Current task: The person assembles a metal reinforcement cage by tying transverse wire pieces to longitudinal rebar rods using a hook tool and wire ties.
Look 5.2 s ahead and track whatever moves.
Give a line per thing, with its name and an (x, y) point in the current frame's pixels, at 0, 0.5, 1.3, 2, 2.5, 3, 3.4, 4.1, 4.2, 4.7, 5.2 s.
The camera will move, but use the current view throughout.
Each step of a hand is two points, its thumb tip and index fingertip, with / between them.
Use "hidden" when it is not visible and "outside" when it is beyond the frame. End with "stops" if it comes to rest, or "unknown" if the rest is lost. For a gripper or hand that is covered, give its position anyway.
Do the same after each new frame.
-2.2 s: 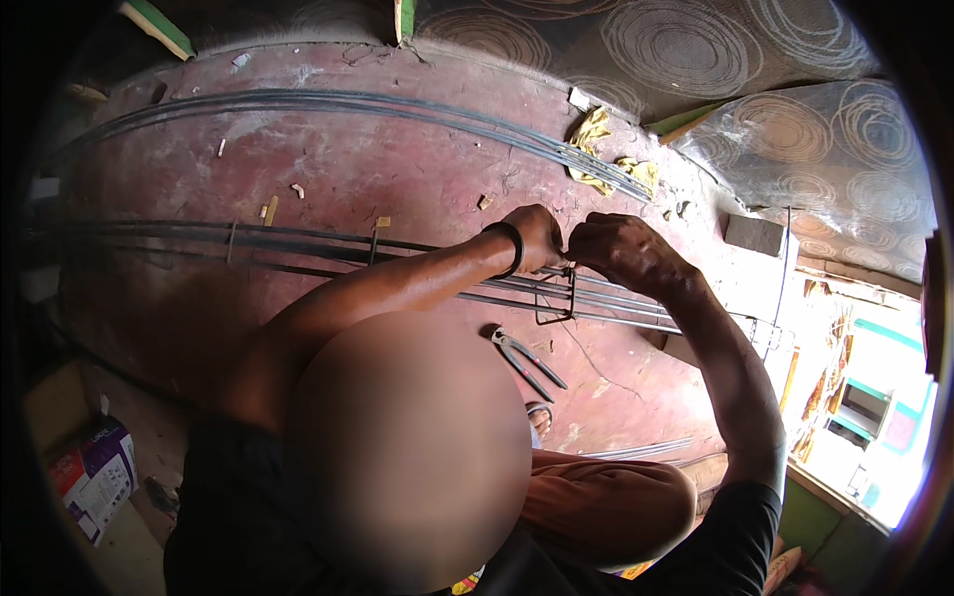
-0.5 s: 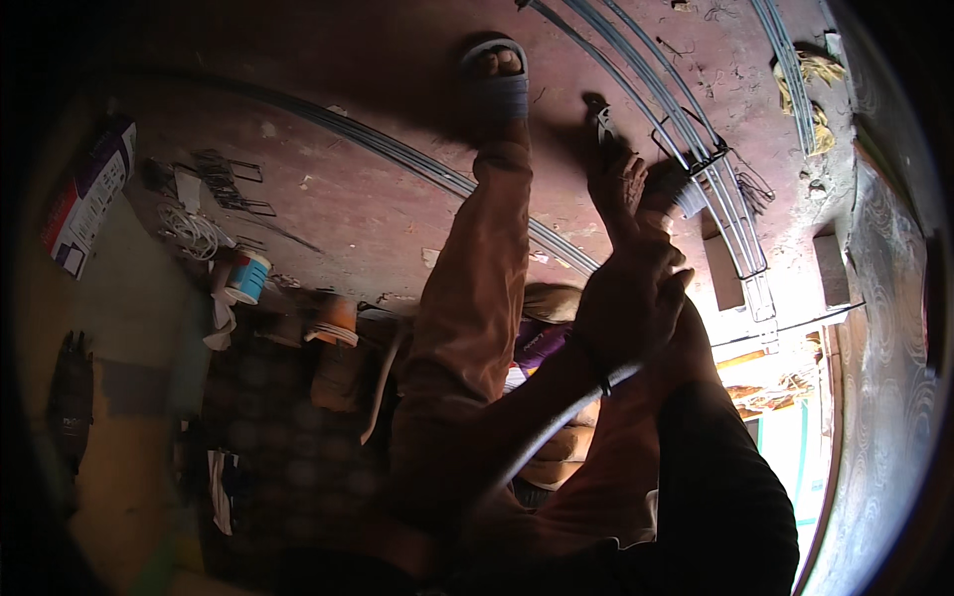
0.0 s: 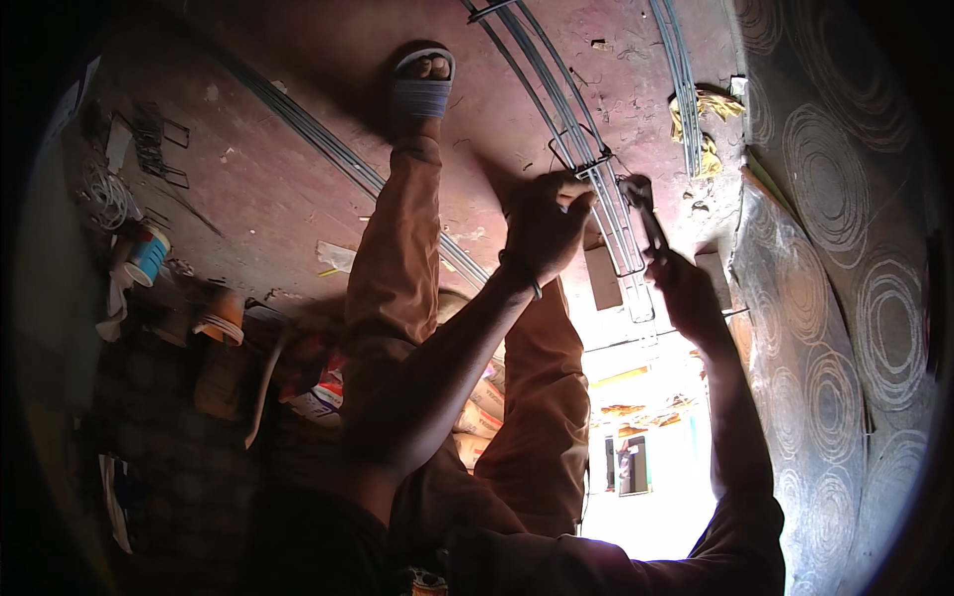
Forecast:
long-handled steel pincers: (650, 223) (659, 166) (665, 198) (663, 197) (672, 184) (676, 163) (657, 152) (639, 148) (641, 152) (647, 149) (644, 139)
bundle of thin tie wire: (642, 191) (642, 191) (653, 146) hidden hidden (650, 175) stops
rebar cage with rectangular stirrups: (529, 52) (529, 52) (529, 52) (529, 52) (529, 52) (529, 52) (546, 56) (549, 52) (549, 57) (554, 60) (555, 64)
left hand: (593, 194)/(586, 188) (644, 238)/(627, 187) (672, 151)/(670, 164) (656, 149)/(654, 166) (653, 141)/(672, 166) (628, 174)/(628, 184) (567, 137)/(556, 137) (596, 129)/(564, 131) (593, 131)/(561, 133) (596, 132)/(572, 129) (597, 134)/(587, 132)
right hand: (652, 267)/(650, 256) (704, 191)/(689, 154) (704, 222)/(699, 177) (702, 237)/(697, 239) (722, 210)/(701, 158) (736, 199)/(725, 154) (730, 175)/(702, 127) (721, 162)/(692, 120) (720, 165)/(692, 124) (705, 154)/(695, 132) (695, 141)/(688, 135)

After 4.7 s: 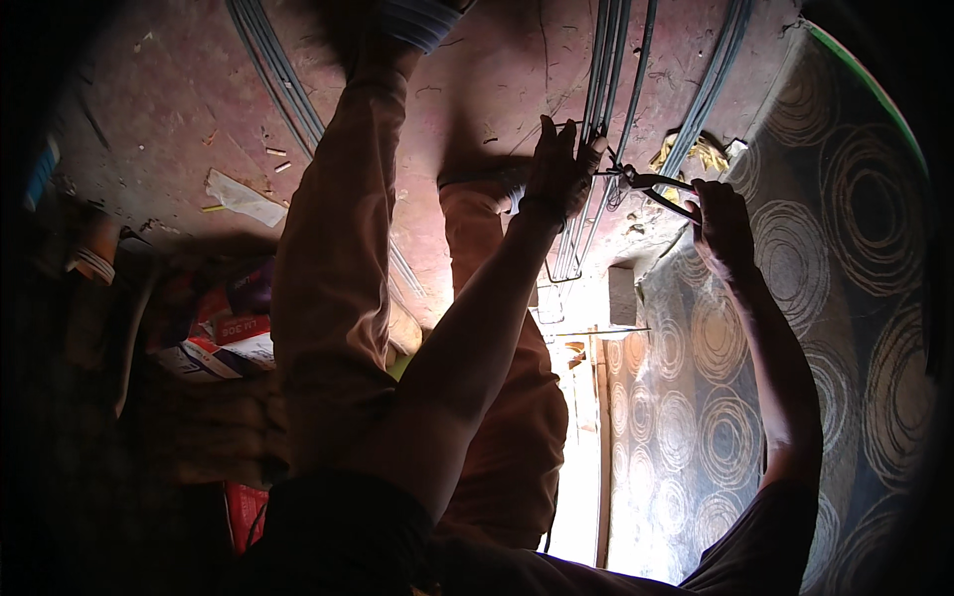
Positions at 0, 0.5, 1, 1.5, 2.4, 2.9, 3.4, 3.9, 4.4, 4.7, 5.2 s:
long-handled steel pincers: (669, 192) (659, 177) (647, 235) (656, 248) (666, 201) (663, 201) (646, 217) (629, 258) (651, 247) (660, 221) (645, 245)
bundle of thin tie wire: (617, 194) (617, 194) (617, 194) (617, 194) (636, 205) (642, 206) (641, 205) (643, 215) (655, 204) (654, 199) (618, 215)
rebar cage with rectangular stirrups: (613, 52) (601, 53) (610, 44) (628, 39) (624, 36) (607, 50) (589, 55) (609, 57) (638, 45) (654, 36) (622, 45)
left hand: (608, 142)/(566, 121) (598, 140)/(578, 130) (598, 143)/(593, 136) (594, 201)/(581, 202) (558, 152)/(544, 145) (555, 142)/(550, 141) (551, 140)/(546, 139) (559, 140)/(553, 139) (566, 142)/(561, 142) (571, 147)/(565, 147) (555, 130)/(550, 132)
right hand: (694, 203)/(697, 182) (686, 185)/(684, 178) (643, 264)/(641, 276) (660, 281)/(645, 292) (700, 228)/(688, 186) (681, 204)/(675, 188) (651, 242)/(646, 237) (624, 287)/(603, 286) (649, 290)/(663, 240) (684, 255)/(685, 225) (642, 280)/(641, 264)

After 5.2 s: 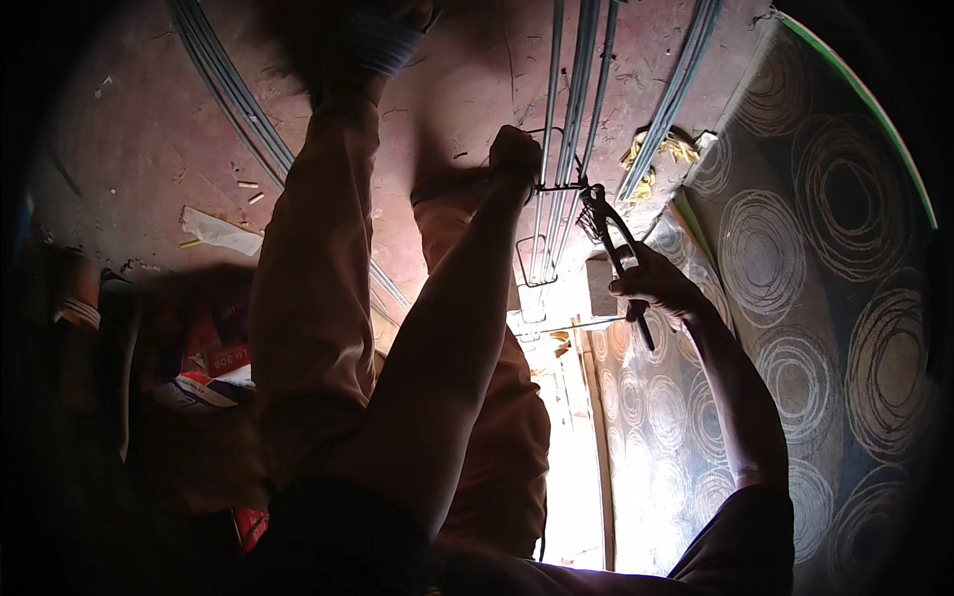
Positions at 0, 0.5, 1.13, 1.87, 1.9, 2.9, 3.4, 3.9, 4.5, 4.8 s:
long-handled steel pincers: (619, 250) (644, 216) (609, 252) (596, 256) (600, 256) (604, 262) (625, 225) (598, 261) (611, 231) (607, 268)
bundle of thin tie wire: (590, 222) (623, 217) (615, 213) (571, 221) (573, 220) (621, 228) (621, 201) (578, 219) (617, 210) (621, 229)
rebar cage with rectangular stirrups: (586, 45) (598, 43) (577, 41) (551, 47) (553, 46) (596, 46) (579, 56) (588, 55) (573, 59) (579, 55)
left hand: (523, 137)/(517, 139) (424, 68)/(422, 74) (415, 64)/(413, 71) (499, 131)/(493, 134) (505, 138)/(499, 141) (523, 151)/(519, 152) (523, 153)/(519, 152) (481, 106)/(476, 105) (480, 97)/(470, 100) (493, 88)/(484, 98)
right hand: (618, 286)/(616, 268) (653, 231)/(657, 210) (607, 288)/(622, 250) (588, 295)/(582, 271) (589, 297)/(584, 271) (597, 297)/(585, 299) (638, 254)/(646, 226) (590, 287)/(586, 287) (620, 259)/(618, 254) (624, 287)/(604, 317)

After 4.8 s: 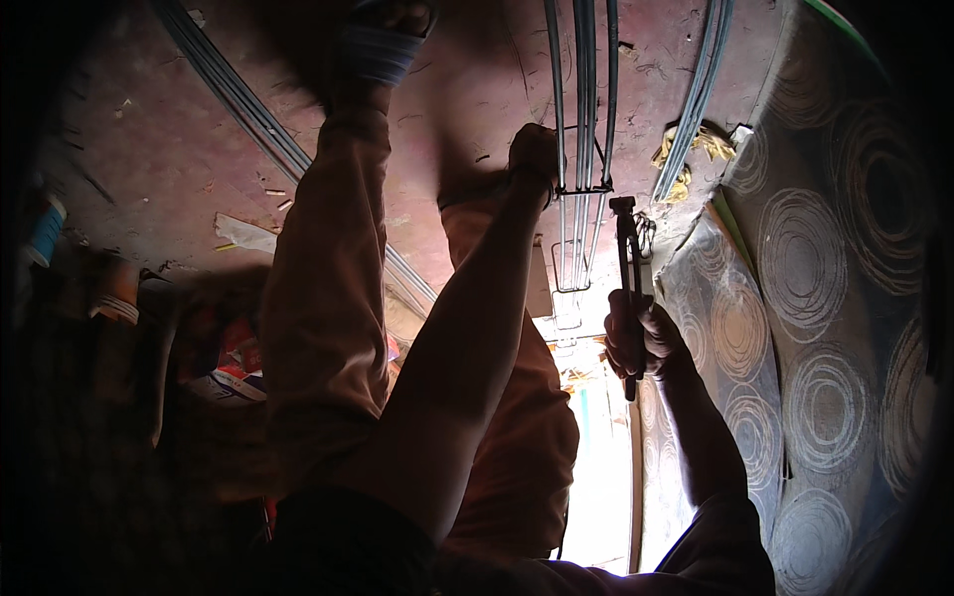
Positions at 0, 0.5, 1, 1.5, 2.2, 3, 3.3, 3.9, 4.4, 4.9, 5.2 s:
long-handled steel pincers: (629, 276) (559, 393) outside outside outside (46, 346) (195, 25) outside stops
bundle of thin tie wire: (644, 232) (563, 343) hidden hidden hidden hidden hidden hidden hidden hidden hidden
left hand: (507, 88)/(500, 99) (585, 296)/(564, 253) outside outside unknown
right hand: (648, 296)/(627, 328) (553, 408)/(546, 410) outside/(474, 588) outside outside (50, 336)/(43, 316) (173, 11)/(174, 44) unknown

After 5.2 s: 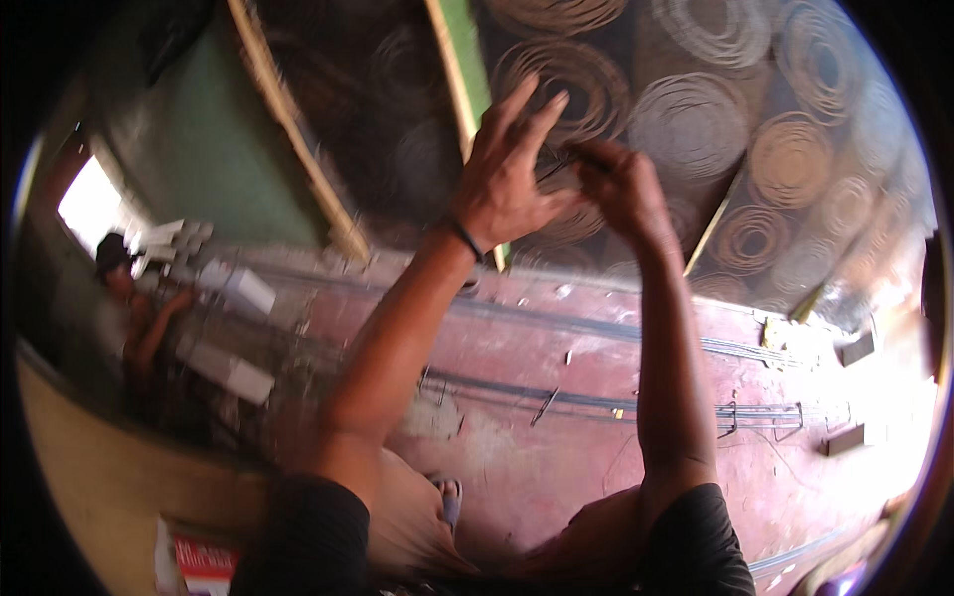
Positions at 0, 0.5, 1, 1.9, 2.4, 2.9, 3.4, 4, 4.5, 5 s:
bundle of thin tie wire: (574, 164) hidden hidden hidden hidden (589, 460) (586, 444) (600, 439) hidden hidden
rebar cage with rectangular stirrups: (492, 390) (492, 390) (492, 390) (492, 390) (492, 390) (523, 394) (540, 397) (516, 399) (502, 390) (502, 390)
short piece of tie wire: hidden hidden hidden hidden hidden hidden hidden hidden (563, 384) (525, 449)
left hand: (576, 171)/(564, 102) (423, 187)/(420, 171) (579, 222)/(551, 186) (449, 154)/(448, 165) (579, 288)/(590, 281) (530, 382)/(516, 388) (537, 378)/(519, 383) (536, 393)/(527, 386) (553, 390)/(551, 387) (521, 430)/(516, 438)
right hand: (579, 163)/(571, 144) (439, 141)/(438, 169) (553, 174)/(548, 171) (506, 156)/(487, 159) (663, 275)/(666, 275) (598, 422)/(593, 432) (597, 410)/(594, 423) (600, 409)/(598, 421) (575, 384)/(575, 381) (545, 444)/(546, 438)

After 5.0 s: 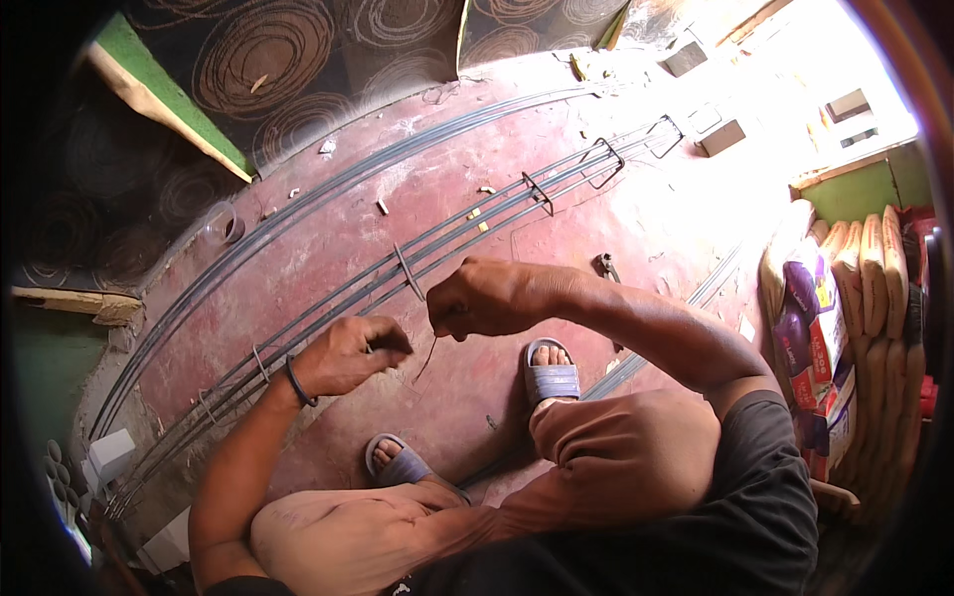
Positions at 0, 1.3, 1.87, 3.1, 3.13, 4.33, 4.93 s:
rebar cage with rectangular stirrups: (365, 289) (308, 309) (308, 305) (304, 317) (305, 316) (300, 330) (296, 330)
short piece of tie wire: (426, 358) (272, 377) (282, 371) (285, 380) (285, 379) (267, 383) (283, 402)
left hand: (402, 341)/(405, 350) (283, 385)/(274, 385) (304, 372)/(291, 377) (304, 392)/(298, 398) (305, 394)/(299, 400) (266, 396)/(257, 402) (255, 385)/(251, 392)
right hand: (441, 333)/(435, 326) (267, 340)/(267, 341) (273, 350)/(277, 342) (270, 356)/(271, 339) (271, 356)/(274, 340) (272, 365)/(267, 358) (268, 380)/(262, 365)

